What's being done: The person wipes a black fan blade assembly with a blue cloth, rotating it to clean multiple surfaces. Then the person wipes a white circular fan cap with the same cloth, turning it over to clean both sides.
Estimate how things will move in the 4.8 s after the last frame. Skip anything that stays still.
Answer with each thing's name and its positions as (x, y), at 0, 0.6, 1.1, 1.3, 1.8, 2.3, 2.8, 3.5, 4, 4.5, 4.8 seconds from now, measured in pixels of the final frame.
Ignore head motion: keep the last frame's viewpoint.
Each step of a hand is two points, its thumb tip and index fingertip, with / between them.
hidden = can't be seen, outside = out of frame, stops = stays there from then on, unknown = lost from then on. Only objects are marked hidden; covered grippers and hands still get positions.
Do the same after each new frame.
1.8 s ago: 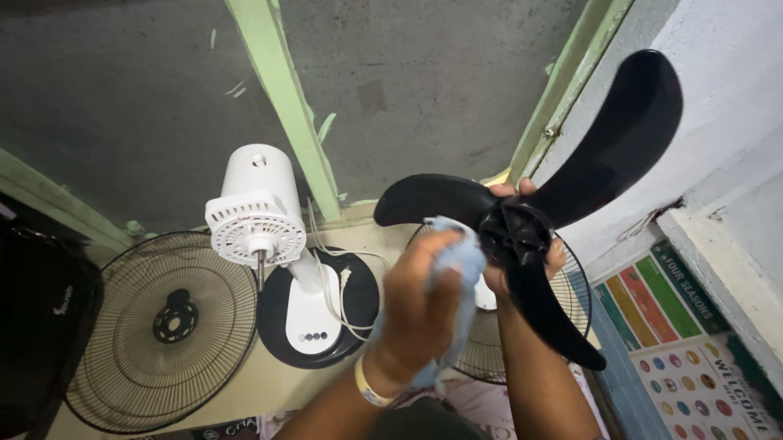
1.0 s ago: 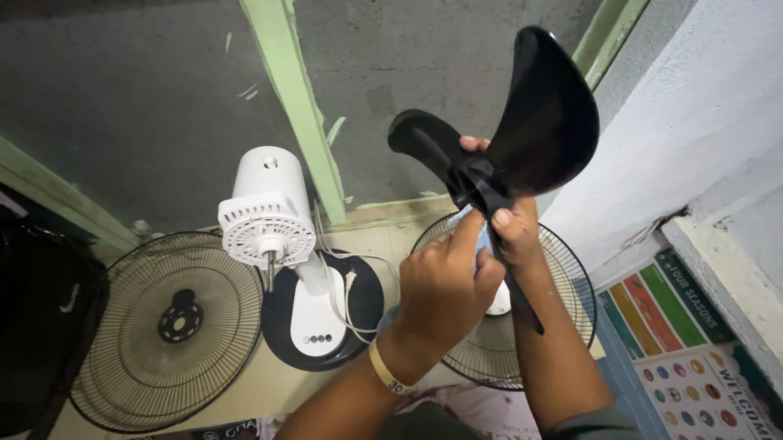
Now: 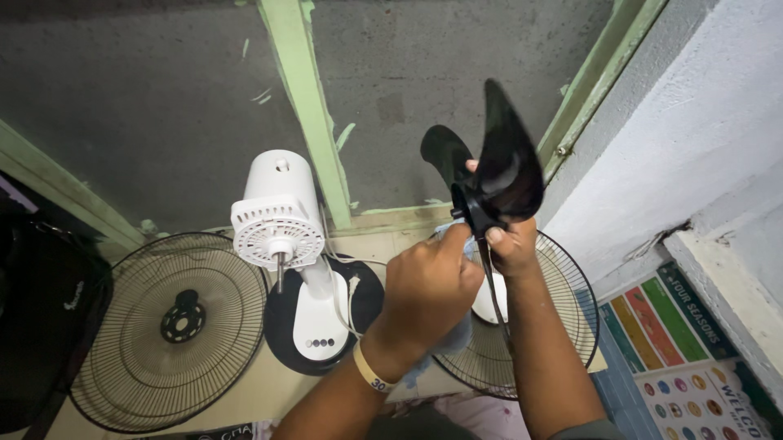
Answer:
black three-blade fan propeller: (475, 204) (513, 205) (492, 204) (491, 202) (553, 187) (533, 203) (499, 205) (500, 202) (530, 200) (499, 208) (516, 202)
light blue cloth: (453, 306) (441, 280) (483, 300) (472, 302) (461, 285) (500, 269) (496, 296) (487, 285) (502, 246) (481, 239) (465, 245)
left hand: (460, 258)/(464, 236) (444, 256)/(457, 233) (495, 266)/(499, 233) (484, 264)/(493, 231) (458, 260)/(469, 230) (509, 273)/(519, 234) (500, 270)/(506, 245) (490, 255)/(501, 234) (511, 271)/(520, 236) (504, 268)/(503, 234) (478, 257)/(480, 238)
right hand: (490, 232)/(486, 168) (555, 223)/(527, 160) (518, 227)/(498, 165) (513, 233)/(502, 167) (597, 202)/(570, 150) (572, 222)/(548, 160) (529, 237)/(517, 173) (535, 222)/(518, 162) (566, 221)/(543, 165) (538, 228)/(514, 168) (553, 227)/(543, 172)

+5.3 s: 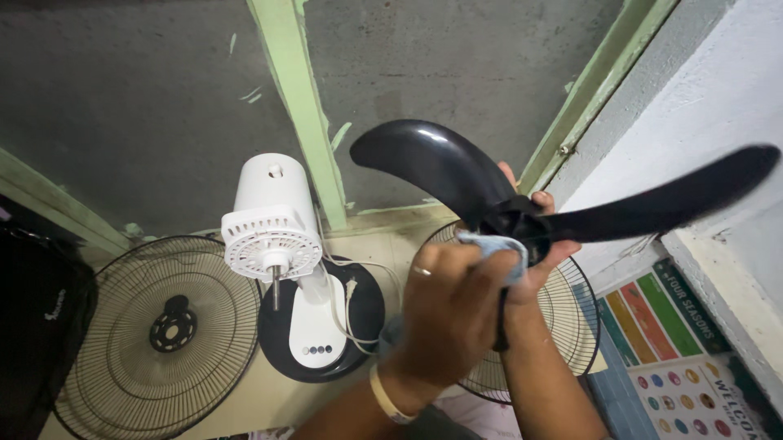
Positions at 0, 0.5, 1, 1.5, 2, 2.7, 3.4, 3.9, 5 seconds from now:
black three-blade fan propeller: (516, 227) (470, 231) (481, 240) (467, 245) (497, 220) (476, 238) (520, 201) (480, 221) (479, 263)
light blue cloth: (493, 259) (473, 297) (463, 323) (438, 334) (444, 255) (462, 347) (446, 290) (418, 278) (454, 311)
left hand: (500, 277)/(508, 252) (484, 277)/(487, 259) (472, 285)/(478, 274) (452, 283)/(456, 278) (443, 256)/(457, 239) (477, 279)/(476, 270) (424, 254)/(446, 224) (396, 235)/(407, 208) (448, 283)/(456, 245)
right hand: (576, 251)/(535, 201) (514, 256)/(477, 204) (501, 253)/(481, 223) (475, 237)/(467, 225) (563, 242)/(506, 190) (460, 243)/(475, 212) (582, 212)/(528, 166) (531, 201)/(470, 213) (485, 236)/(470, 252)

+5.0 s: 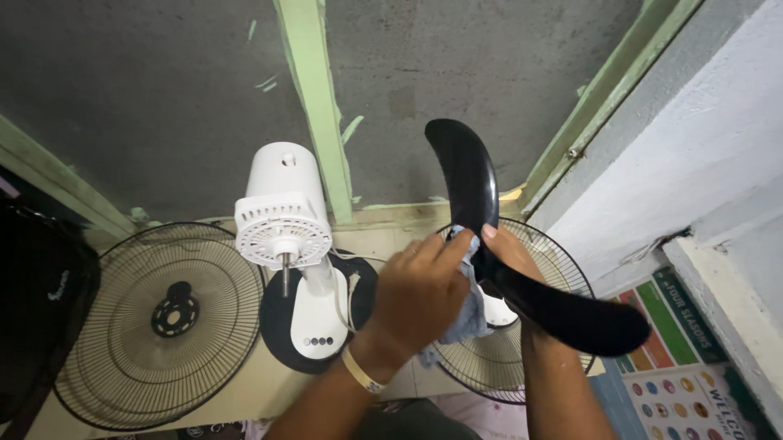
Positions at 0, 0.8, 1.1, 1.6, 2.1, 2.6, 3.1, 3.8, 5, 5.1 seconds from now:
black three-blade fan propeller: (485, 254) (493, 234) (518, 224) (529, 228) (525, 239) (539, 246) (538, 260) (557, 257) (506, 268) (501, 271)
light blue cloth: (462, 299) (386, 301) (383, 306) (404, 300) (479, 267) (487, 286) (514, 266) (491, 280) (489, 315) (485, 317)
left hand: (457, 271)/(466, 233) (335, 263)/(339, 243) (330, 270)/(344, 250) (391, 241)/(400, 222) (486, 245)/(517, 219) (475, 252)/(487, 230) (511, 268)/(533, 247) (485, 273)/(500, 257) (493, 295)/(492, 276) (485, 290)/(485, 278)
right hand: (492, 227)/(476, 243) (540, 209)/(479, 214) (554, 222)/(513, 215) (566, 210)/(520, 211) (564, 213)/(502, 236) (542, 221)/(494, 253) (587, 232)/(513, 270) (601, 231)/(541, 248) (554, 242)/(501, 243) (542, 236)/(501, 241)

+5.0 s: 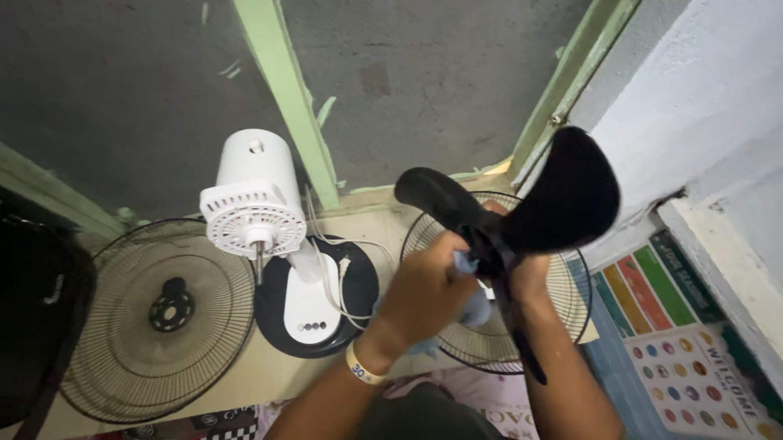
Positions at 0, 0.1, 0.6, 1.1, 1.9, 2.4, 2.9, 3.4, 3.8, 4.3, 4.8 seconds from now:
black three-blade fan propeller: (489, 247) (483, 250) (495, 227) (497, 232) (500, 228) (507, 242) (512, 246) (514, 237) (518, 228) (528, 246) (500, 233)
light blue cloth: (467, 293) (463, 296) (448, 243) (461, 261) (459, 246) (427, 278) (458, 263) (466, 260) (427, 263) (460, 282) (456, 290)
left hand: (470, 273)/(470, 255) (462, 269)/(462, 257) (448, 257)/(458, 233) (471, 266)/(471, 243) (462, 253)/(475, 234) (463, 271)/(488, 233) (466, 284)/(490, 248) (481, 270)/(489, 238) (411, 244)/(422, 232) (464, 292)/(462, 272) (468, 262)/(471, 234)
right hand: (536, 217)/(484, 222) (521, 212)/(482, 220) (601, 213)/(481, 196) (551, 207)/(491, 201) (554, 204)/(481, 215) (555, 263)/(521, 206) (578, 243)/(515, 211) (572, 223)/(500, 210) (558, 207)/(505, 221) (592, 230)/(509, 208) (561, 213)/(489, 201)

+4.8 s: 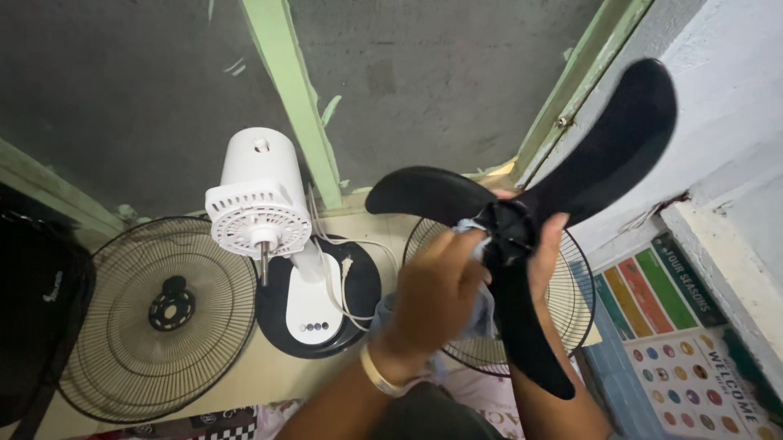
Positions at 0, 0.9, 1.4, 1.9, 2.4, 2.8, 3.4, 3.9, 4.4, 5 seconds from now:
black three-blade fan propeller: (508, 230) (495, 222) (506, 215) (490, 219) (490, 219) (503, 216) (508, 221) (523, 224) (509, 225) (502, 219)
light blue cloth: (465, 287) (451, 229) (442, 283) (450, 250) (459, 297) (465, 244) (459, 292) (470, 274) (465, 284) (458, 275)
left hand: (477, 260)/(481, 231) (460, 250)/(468, 226) (427, 241)/(444, 227) (470, 277)/(477, 242) (466, 277)/(468, 243) (470, 267)/(482, 231) (456, 255)/(481, 239) (483, 265)/(487, 246) (494, 291)/(489, 237) (461, 262)/(467, 241)
right hand: (570, 212)/(497, 198) (531, 199)/(485, 226) (565, 195)/(491, 204) (534, 212)/(492, 199) (536, 218)/(506, 191) (558, 212)/(497, 189) (570, 223)/(511, 188) (574, 226)/(511, 200) (569, 237)/(518, 197) (559, 223)/(509, 190)

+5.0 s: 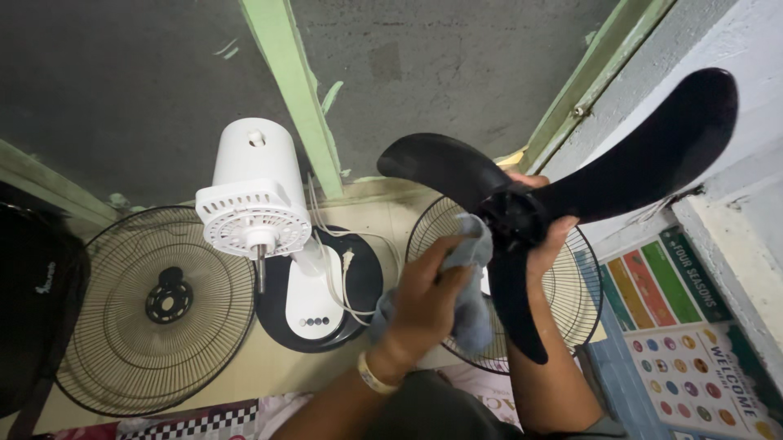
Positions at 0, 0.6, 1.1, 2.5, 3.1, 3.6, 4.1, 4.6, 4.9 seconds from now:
black three-blade fan propeller: (513, 219) (498, 221) (548, 222) (493, 219) (500, 202) (519, 226) (528, 223) (510, 228) (512, 223)
light blue cloth: (465, 279) (475, 275) (453, 282) (483, 303) (448, 277) (464, 285) (475, 298) (498, 239) (499, 233)
left hand: (468, 265)/(475, 242) (497, 288)/(492, 266) (464, 271)/(468, 250) (481, 275)/(498, 245) (427, 245)/(451, 237) (451, 257)/(463, 250) (462, 270)/(488, 264) (500, 261)/(514, 234) (490, 254)/(493, 225)
right hand: (575, 226)/(520, 187) (535, 247)/(511, 193) (612, 242)/(557, 190) (546, 213)/(500, 186) (548, 191)/(489, 199) (585, 217)/(497, 219) (589, 217)/(505, 228) (565, 228)/(502, 220) (576, 222)/(502, 233)

